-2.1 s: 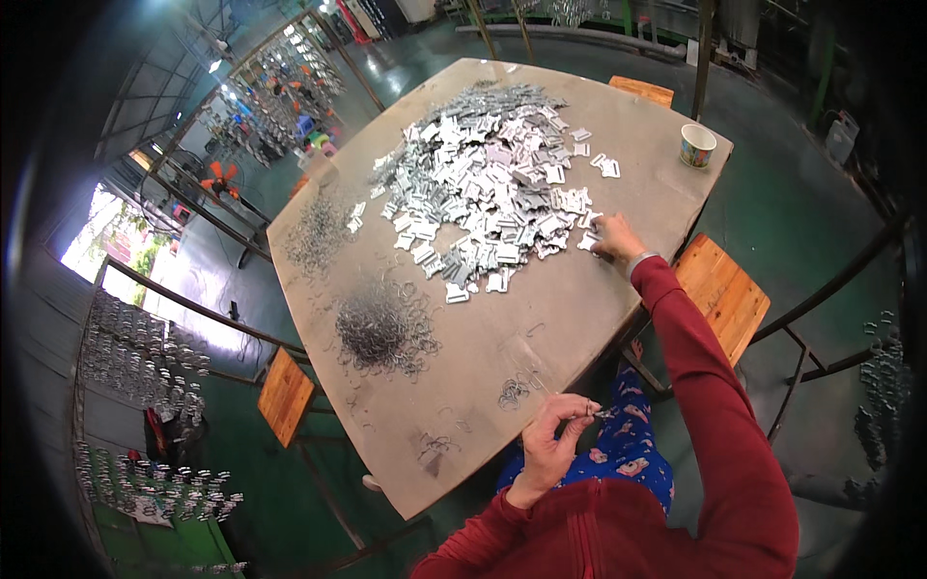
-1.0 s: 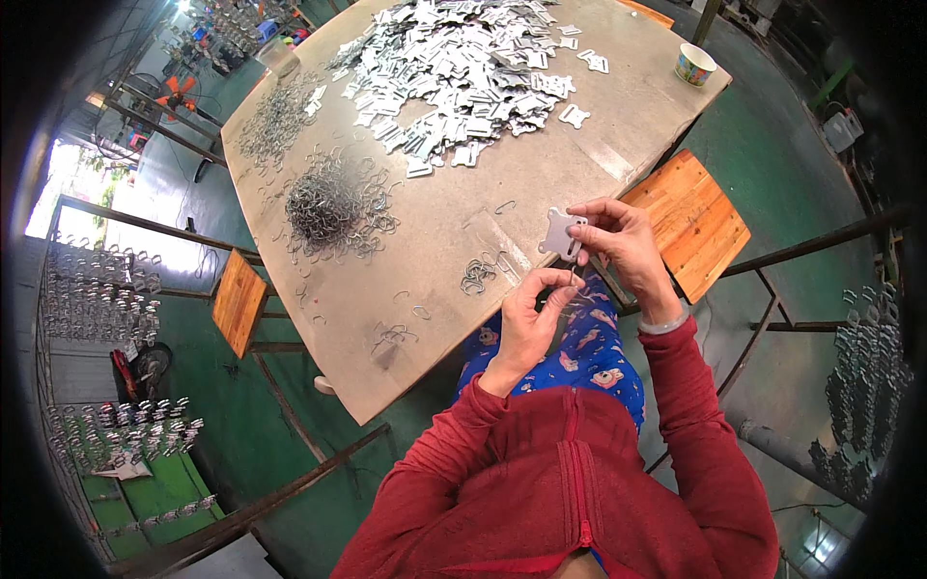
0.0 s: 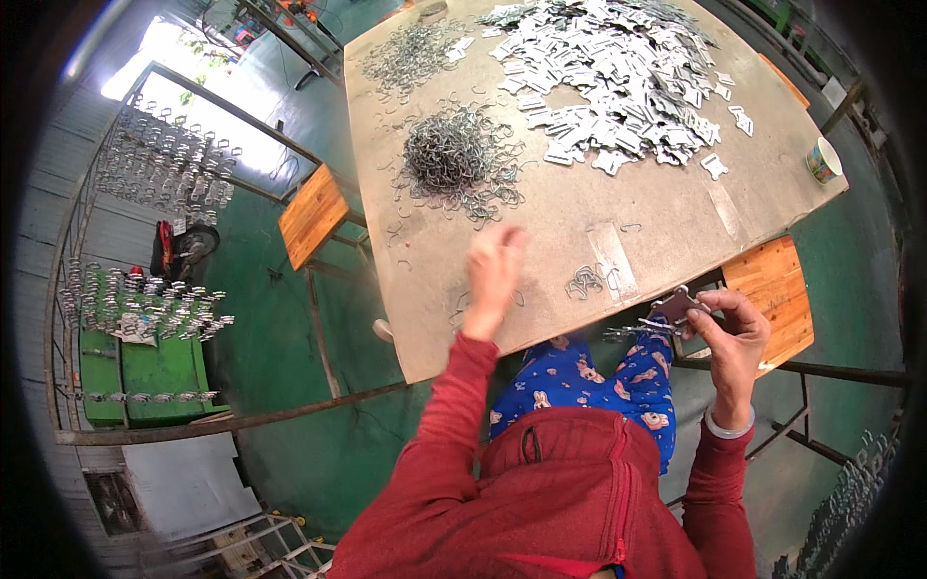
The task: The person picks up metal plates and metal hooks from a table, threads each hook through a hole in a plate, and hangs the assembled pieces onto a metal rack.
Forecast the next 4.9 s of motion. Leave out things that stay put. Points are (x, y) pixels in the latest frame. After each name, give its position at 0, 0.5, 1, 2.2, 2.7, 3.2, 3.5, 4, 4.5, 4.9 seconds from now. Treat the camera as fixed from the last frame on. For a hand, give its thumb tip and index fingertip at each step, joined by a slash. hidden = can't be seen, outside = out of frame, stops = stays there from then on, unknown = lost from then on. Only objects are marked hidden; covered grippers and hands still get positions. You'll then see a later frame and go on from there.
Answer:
left hand: (530, 242)/(521, 230) (503, 220)/(502, 218) (669, 298)/(667, 290) (691, 331)/(696, 331) (665, 306)/(669, 304) (659, 315)/(665, 312) (693, 322)/(695, 318) (532, 233)/(525, 229) (499, 223)/(493, 217) (503, 215)/(503, 212)
right hand: (694, 311)/(701, 296) (693, 306)/(697, 284) (683, 327)/(682, 310) unknown

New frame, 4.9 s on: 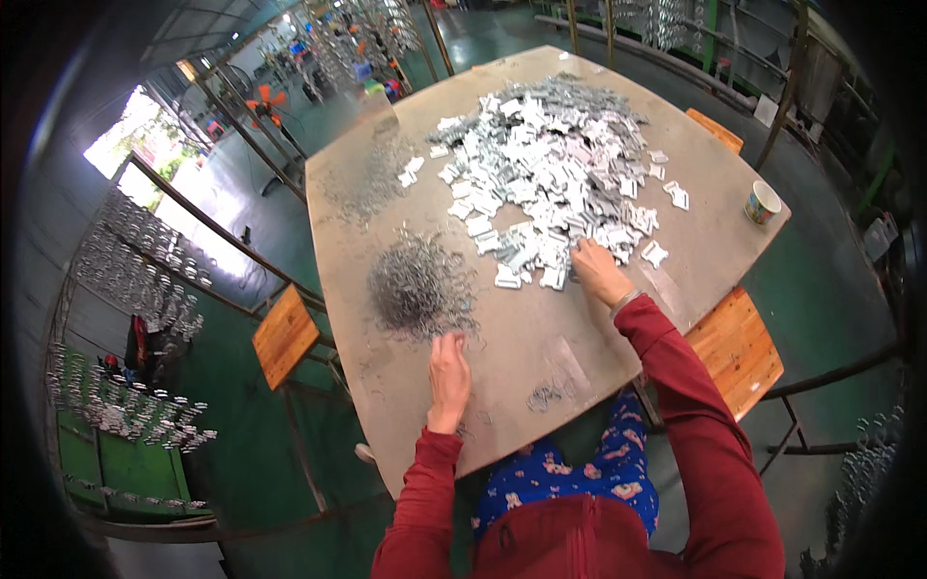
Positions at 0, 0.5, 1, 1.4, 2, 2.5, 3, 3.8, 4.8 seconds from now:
slotted metal plate: hidden (598, 362) (598, 376) (600, 373) (606, 386) (611, 397) (609, 397) (609, 418) hidden
slotted metal plate: hidden hidden hidden hidden (589, 287) (612, 343) (618, 366) (613, 398) (616, 421)
small wire hook: hidden (572, 347) (595, 361) (585, 363) (589, 374) (610, 373) (615, 390) hidden hidden
small wire hook: hidden hidden hidden hidden hidden hidden hidden (609, 374) (612, 406)
left hand: (459, 343)/(459, 340) (566, 352)/(569, 350) (590, 360)/(592, 358) (580, 372)/(581, 370) (582, 380)/(581, 376) (606, 383)/(603, 379) (547, 378)/(545, 363) (601, 387)/(602, 381) (604, 414)/(605, 408)
right hand: (580, 266)/(578, 260) (614, 363)/(606, 348) (610, 379)/(614, 361) (613, 358)/(610, 341) (604, 287)/(595, 277) (632, 335)/(624, 326) (639, 364)/(631, 352) (633, 396)/(629, 385) (586, 287)/(580, 268)

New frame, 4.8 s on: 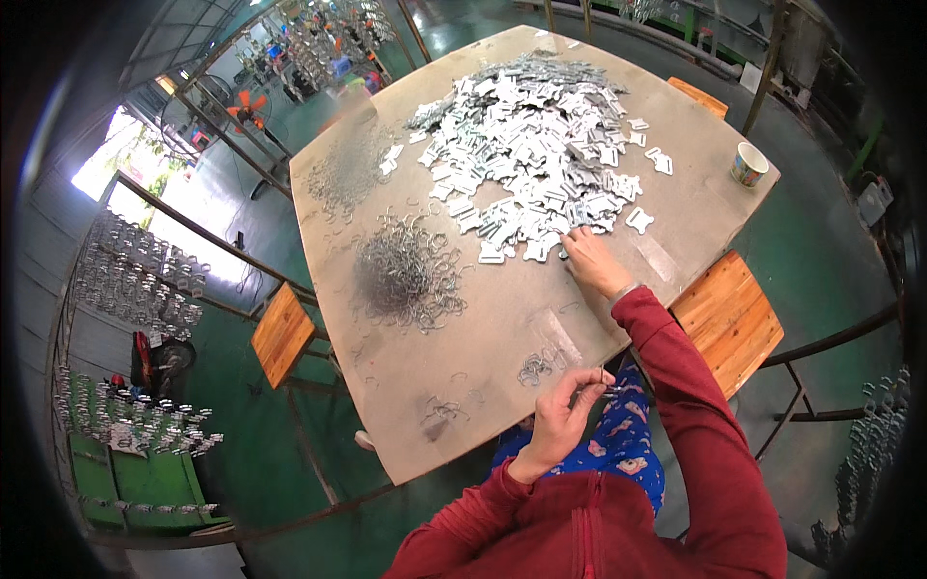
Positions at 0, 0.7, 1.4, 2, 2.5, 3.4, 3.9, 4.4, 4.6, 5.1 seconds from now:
slotted metal plate: hidden (626, 343) (630, 338) (621, 356) (622, 367) (610, 380) hidden hidden hidden hidden
slotted metal plate: hidden (592, 285) (592, 285) (592, 285) (592, 285) (592, 285) (586, 288) (611, 321) (623, 335) (606, 376)
small wire hook: hidden hidden hidden hidden hidden (609, 359) (619, 384) (613, 362) (621, 359) hidden
left hand: (596, 384)/(597, 377) (606, 370)/(607, 365) (608, 374)/(609, 369) (601, 383)/(605, 372) (433, 324)/(432, 323) (610, 368)/(615, 362) (612, 394)/(616, 385) (606, 379)/(609, 370) (610, 375)/(612, 369) (576, 377)/(570, 349)
right hand: (573, 258)/(566, 239) (633, 328)/(615, 317) (636, 321)/(621, 301) (636, 352)/(636, 335) (637, 361)/(635, 353) (627, 385)/(624, 374) (594, 298)/(595, 273) (625, 317)/(618, 304) (633, 333)/(628, 315) (629, 376)/(626, 364)

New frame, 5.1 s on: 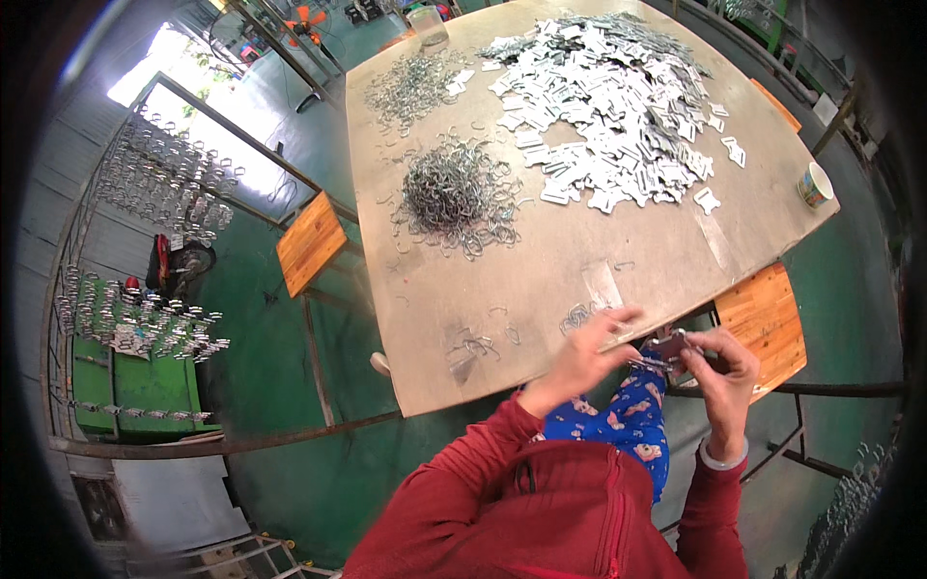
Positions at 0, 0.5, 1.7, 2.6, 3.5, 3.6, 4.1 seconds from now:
slotted metal plate: (707, 201) (707, 201) (707, 201) (686, 267) (680, 350) stops
small wire hook: hidden hidden (681, 357) (665, 342) hidden hidden hidden
left hand: (628, 341)/(629, 311) (525, 246)/(520, 240) (671, 359)/(671, 357) (655, 355)/(663, 347) (625, 323)/(622, 293) (601, 296)/(598, 273) (521, 222)/(521, 219)
right hand: (686, 354)/(686, 340) (685, 351)/(684, 340) (721, 309)/(709, 306) (702, 263)/(704, 248) (698, 357)/(709, 346) (698, 358)/(709, 348) (706, 356)/(714, 344)

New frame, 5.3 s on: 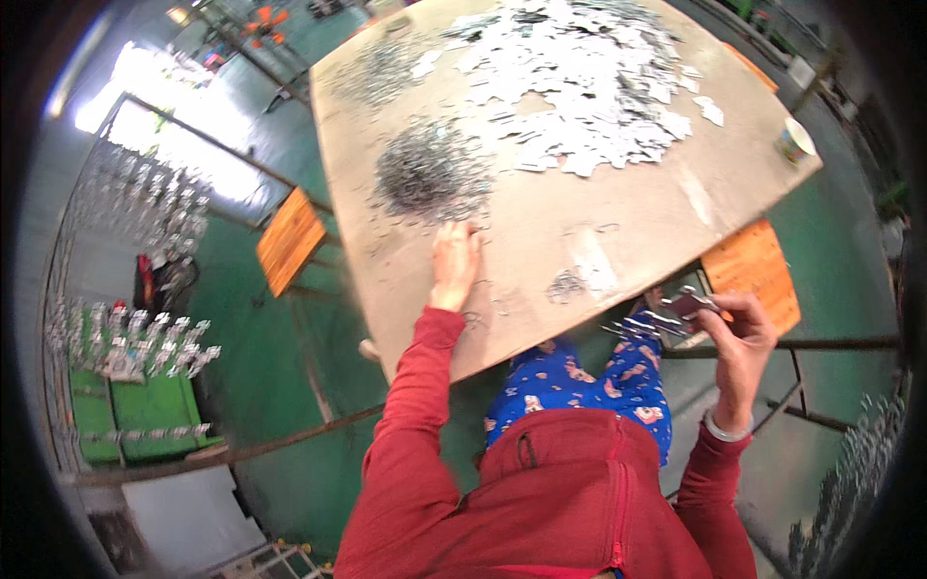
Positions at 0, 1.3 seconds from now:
left hand: (475, 233)/(467, 233) (666, 301)/(670, 294)
right hand: (703, 311)/(710, 303) (690, 323)/(692, 312)

